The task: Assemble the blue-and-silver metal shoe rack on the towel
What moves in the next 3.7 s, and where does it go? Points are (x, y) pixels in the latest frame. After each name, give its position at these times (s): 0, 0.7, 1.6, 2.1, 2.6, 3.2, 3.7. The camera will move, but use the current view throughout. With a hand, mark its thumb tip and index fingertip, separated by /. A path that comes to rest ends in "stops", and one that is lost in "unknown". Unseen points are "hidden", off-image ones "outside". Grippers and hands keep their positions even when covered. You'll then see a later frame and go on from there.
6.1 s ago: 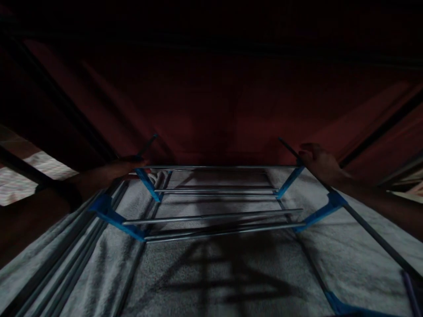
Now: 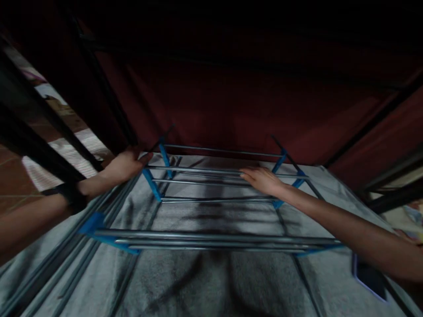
blue-and-silver metal shoe rack: (215, 207) (216, 203) hidden hidden (225, 202) stops
silver metal rod: (221, 173) (209, 170) stops
left hand: (155, 149)/(153, 148) (241, 177)/(244, 163) (303, 178)/(295, 177) (303, 179)/(293, 177) (298, 177)/(292, 177) (294, 180)/(289, 181) (295, 180)/(289, 181)
right hand: (241, 176)/(236, 173) (271, 172)/(262, 165) unknown

